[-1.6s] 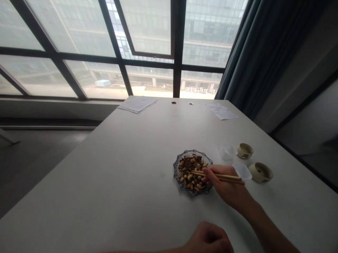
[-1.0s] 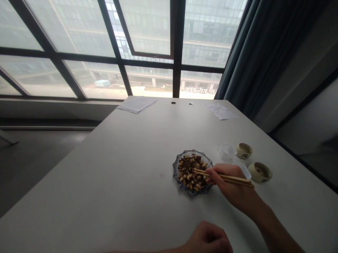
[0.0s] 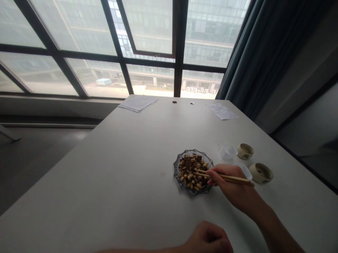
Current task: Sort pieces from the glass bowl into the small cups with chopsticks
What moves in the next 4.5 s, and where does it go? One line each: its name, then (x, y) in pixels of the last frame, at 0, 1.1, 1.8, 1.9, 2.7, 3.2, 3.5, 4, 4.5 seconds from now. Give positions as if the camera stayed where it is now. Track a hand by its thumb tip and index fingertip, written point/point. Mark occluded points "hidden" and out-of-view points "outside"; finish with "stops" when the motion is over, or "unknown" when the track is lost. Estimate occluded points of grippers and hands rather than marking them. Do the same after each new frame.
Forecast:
pair of wooden chopsticks: (223, 178) (288, 182) (334, 217) (327, 214) (240, 170) (218, 173) (222, 171) (220, 168) (217, 169)
small dark seed: hidden (218, 153) (268, 171) hidden hidden hidden hidden hidden hidden
right hand: (207, 170)/(207, 181) (263, 162)/(255, 163) (329, 198)/(309, 198) (323, 197)/(306, 197) (219, 156)/(218, 173) (202, 164)/(202, 179) (204, 162)/(206, 178) (204, 159)/(206, 174) (202, 162)/(204, 178)

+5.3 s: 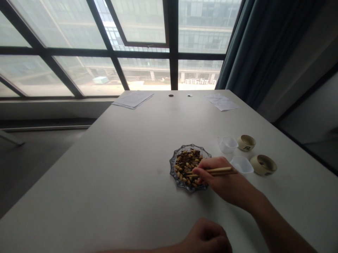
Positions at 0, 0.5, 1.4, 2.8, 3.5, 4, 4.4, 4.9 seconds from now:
pair of wooden chopsticks: (212, 172) (210, 175) outside (225, 177) (209, 173) (213, 172) (208, 171) (207, 168)
left hand: (230, 239)/outside (233, 241)/outside (229, 238)/outside (234, 248)/outside (231, 241)/outside stops
right hand: (194, 169)/(202, 183) (192, 171)/(198, 186) outside (204, 170)/(206, 181) (191, 170)/(197, 182) (194, 167)/(199, 179) (192, 167)/(197, 179) (191, 165)/(196, 177)

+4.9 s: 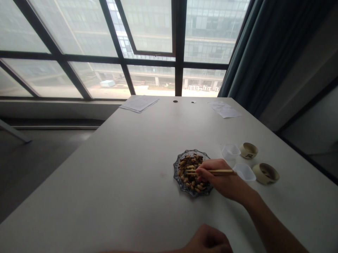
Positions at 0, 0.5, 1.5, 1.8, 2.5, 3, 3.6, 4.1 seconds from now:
pair of wooden chopsticks: (211, 172) (211, 173) (209, 174) (211, 177) (209, 177) (274, 176) outside (235, 191)
left hand: (234, 248)/outside (233, 250)/outside (234, 249)/outside (233, 249)/outside (233, 248)/outside (233, 249)/outside (231, 241)/outside (234, 247)/outside
right hand: (196, 169)/(200, 182) (196, 170)/(200, 182) (194, 170)/(196, 183) (194, 171)/(196, 184) (193, 170)/(197, 186) (244, 159)/(237, 162) (337, 199)/(320, 199) (221, 180)/(216, 190)

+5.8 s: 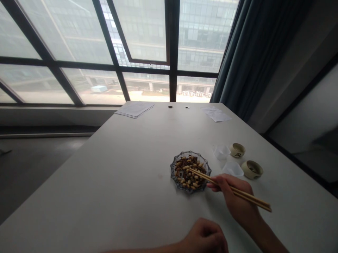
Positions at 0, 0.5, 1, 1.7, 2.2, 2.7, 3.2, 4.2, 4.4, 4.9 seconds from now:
pair of wooden chopsticks: (229, 188) (211, 187) (210, 187) (311, 206) (309, 213) (211, 184) (211, 180) stops
left hand: (227, 236)/outside (227, 237)/outside (227, 238)/outside (225, 232)/(220, 251) (226, 234)/outside (228, 238)/outside (227, 236)/(219, 251) (229, 240)/outside stops
right hand: (217, 176)/(211, 181) (199, 178)/(197, 189) (198, 176)/(197, 187) (307, 189)/(293, 189) (291, 191)/(277, 188) (198, 178)/(198, 190) (199, 170)/(195, 180) (198, 174)/(199, 187) stops

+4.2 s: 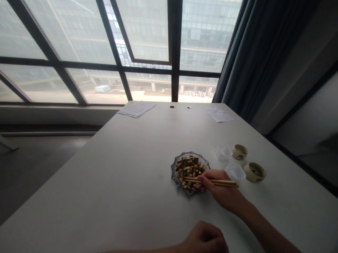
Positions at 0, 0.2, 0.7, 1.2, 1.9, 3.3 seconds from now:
pair of wooden chopsticks: (211, 182) (214, 182) (212, 181) (212, 183) (309, 195) (255, 215)
left hand: (230, 244)/outside (230, 244)/outside (231, 245)/outside (230, 244)/outside (225, 238)/outside outside
right hand: (199, 175)/(199, 188) (199, 176)/(200, 189) (199, 174)/(202, 189) (199, 175)/(201, 190) (302, 178)/(289, 179) (248, 206)/(239, 205)

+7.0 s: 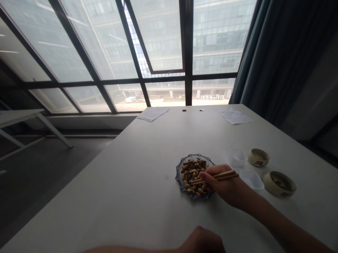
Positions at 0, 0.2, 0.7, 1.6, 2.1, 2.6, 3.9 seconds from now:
pair of wooden chopsticks: (214, 178) (216, 177) (232, 171) (270, 158) (214, 178) (214, 176) (299, 155)

